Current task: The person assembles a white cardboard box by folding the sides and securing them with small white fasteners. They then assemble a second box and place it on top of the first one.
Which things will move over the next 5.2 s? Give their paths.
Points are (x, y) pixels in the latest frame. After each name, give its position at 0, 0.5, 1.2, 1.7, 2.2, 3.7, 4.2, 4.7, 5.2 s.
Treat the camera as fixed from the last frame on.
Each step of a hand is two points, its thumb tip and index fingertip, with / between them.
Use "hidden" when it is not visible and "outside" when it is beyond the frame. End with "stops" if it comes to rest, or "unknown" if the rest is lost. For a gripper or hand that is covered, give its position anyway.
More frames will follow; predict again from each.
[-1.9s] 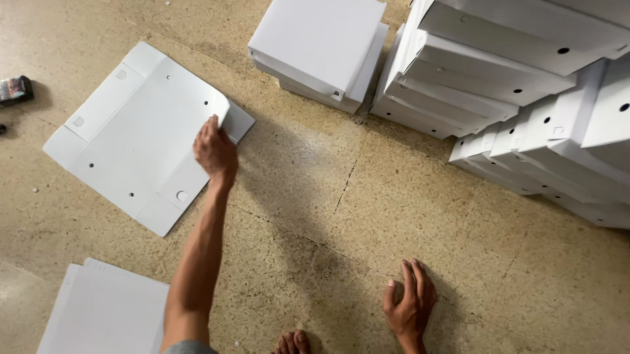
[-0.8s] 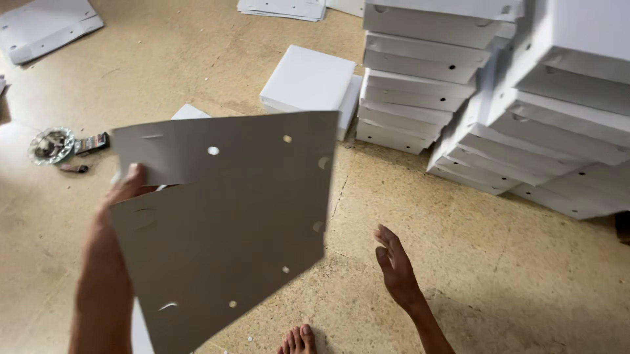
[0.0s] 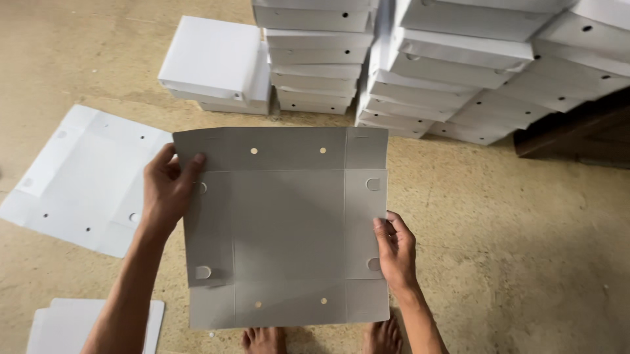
white cardboard box blank with grey inside: (288, 226) (314, 256) (308, 258) (309, 262) (304, 263) (298, 260) (296, 260) (294, 258) (292, 256)
left hand: (201, 156)/(199, 158) (258, 191)/(236, 174) (375, 195)/(373, 192) (362, 216)/(358, 204) (345, 223)/(345, 217) (352, 232)/(352, 234) (351, 233)/(354, 233) (351, 232)/(352, 233) (347, 236)/(351, 230)
right hand: (376, 222)/(376, 224) (368, 223)/(367, 229) (374, 230)/(370, 241) (370, 225)/(365, 236) (354, 218)/(353, 232) (352, 229)/(350, 239) (350, 230)/(347, 236) stops

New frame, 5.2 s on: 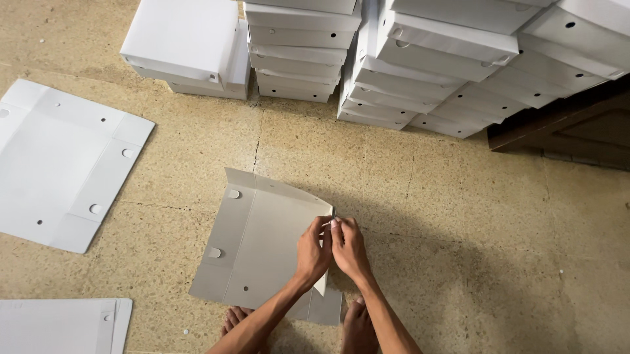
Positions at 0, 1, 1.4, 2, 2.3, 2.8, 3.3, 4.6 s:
white cardboard box blank with grey inside: (273, 249) (275, 232) (295, 211) (293, 206) (294, 201) (287, 204) (288, 202) (280, 201)
left hand: (330, 228)/(334, 222) (338, 242)/(340, 246) (299, 277)/(310, 277) (338, 270)/(331, 244) (327, 247)/(326, 258) (316, 243)/(316, 256) (318, 244)/(319, 261) (316, 243)/(315, 248)
right hand: (335, 219)/(330, 225) (351, 214)/(354, 211) (366, 212)/(367, 217) (334, 252)/(339, 253) (342, 244)/(342, 249) (334, 245)/(330, 247) (324, 246)/(323, 256) (316, 244)/(313, 249)

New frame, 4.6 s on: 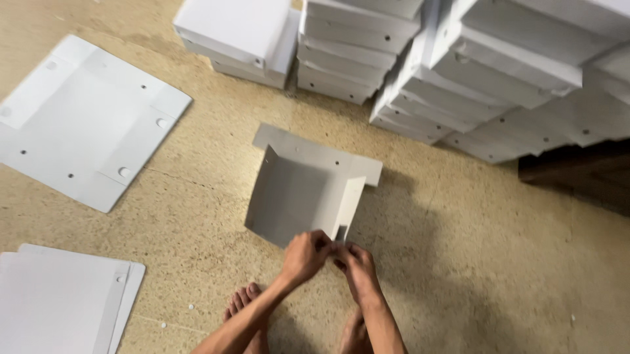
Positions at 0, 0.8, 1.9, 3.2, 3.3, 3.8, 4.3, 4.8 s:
white cardboard box blank with grey inside: (305, 195) (297, 202) (295, 241) (280, 243) (280, 245) (278, 251) stops
left hand: (334, 243)/(332, 247) (326, 261)/(332, 253) (340, 219)/(339, 206) (327, 207)/(320, 204) (330, 213)/(326, 213) (322, 222)/(321, 226) stops
right hand: (334, 244)/(330, 249) (334, 245)/(322, 248) (346, 227)/(345, 238) (339, 224)/(337, 233) (333, 222)/(330, 230) (324, 222)/(325, 231) stops

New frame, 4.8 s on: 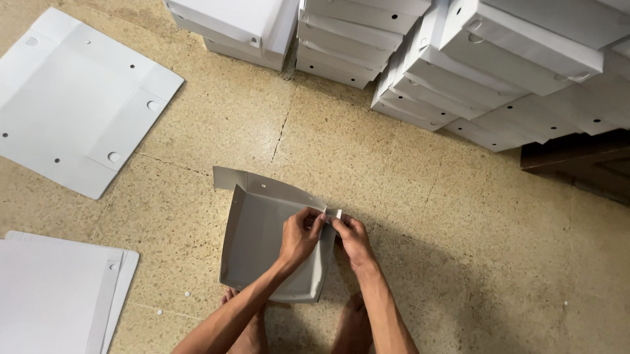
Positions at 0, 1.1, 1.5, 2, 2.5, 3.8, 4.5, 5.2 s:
white cardboard box blank with grey inside: (275, 241) (274, 242) (275, 242) (276, 240) (260, 231) (244, 199) (239, 196) (305, 214)
left hand: (324, 214)/(324, 217) (325, 224)/(325, 221) (327, 226)/(330, 221) (330, 248)/(332, 219) (322, 235)/(325, 224) (254, 258)/(254, 267) (285, 203)/(267, 199) (355, 229)/(349, 223)
right hand: (323, 216)/(325, 221) (320, 223)/(322, 229) (334, 222)/(329, 227) (330, 220)/(329, 220) (339, 233)/(336, 223) (332, 214)/(337, 207) (297, 203)/(297, 206) (356, 253)/(353, 248)

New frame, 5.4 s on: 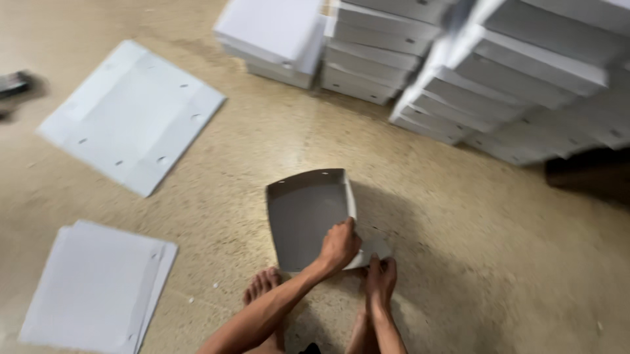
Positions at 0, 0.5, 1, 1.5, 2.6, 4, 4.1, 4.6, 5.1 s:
white cardboard box blank with grey inside: (312, 219) (299, 216) (289, 216) (285, 213) (285, 216) (284, 209) (283, 209) (282, 211) (276, 216)
left hand: (352, 238)/(351, 234) (345, 226)/(341, 230) (340, 222)/(333, 216) (333, 203)/(327, 199) (338, 250)/(330, 234) (317, 234)/(315, 240) (317, 235)/(314, 241) (318, 235)/(315, 239) (320, 240)/(315, 245)
right hand: (376, 256)/(377, 266) (362, 235)/(359, 242) (363, 229)/(362, 217) (342, 243)/(339, 230) (345, 228)/(346, 255) (319, 234)/(323, 236) (318, 236)/(322, 239) (319, 242)/(321, 242) (320, 241)/(317, 247)

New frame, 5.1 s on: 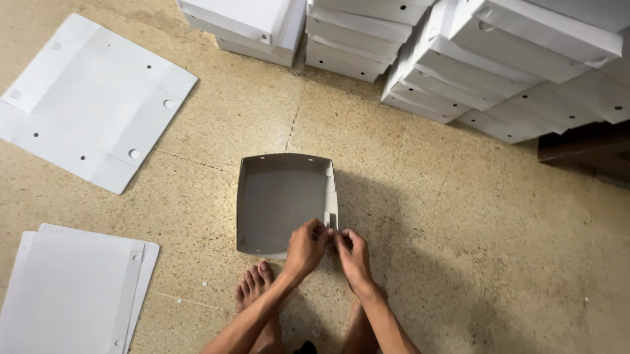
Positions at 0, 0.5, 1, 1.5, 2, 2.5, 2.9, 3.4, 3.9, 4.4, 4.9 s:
white cardboard box blank with grey inside: (286, 205) (283, 207) (289, 187) (319, 188) (325, 183) (327, 178) (326, 175) stops
left hand: (333, 231)/(328, 235) (327, 229)/(328, 225) (308, 244)/(314, 242) (290, 235)/(284, 212) (286, 226)/(289, 225) (306, 221)/(282, 180) (301, 216)/(286, 179) (299, 218)/(286, 181) (298, 217)/(287, 182) (300, 216)/(289, 181) (293, 215)/(277, 179)
right hand: (333, 231)/(330, 237) (332, 240)/(329, 226) (348, 239)/(331, 233) (352, 236)/(350, 231) (347, 230)/(348, 230) (337, 224)/(362, 196) (339, 222)/(358, 195) (342, 222)/(358, 196) (340, 222)/(356, 196) (344, 222)/(360, 196) (345, 226)/(352, 220)

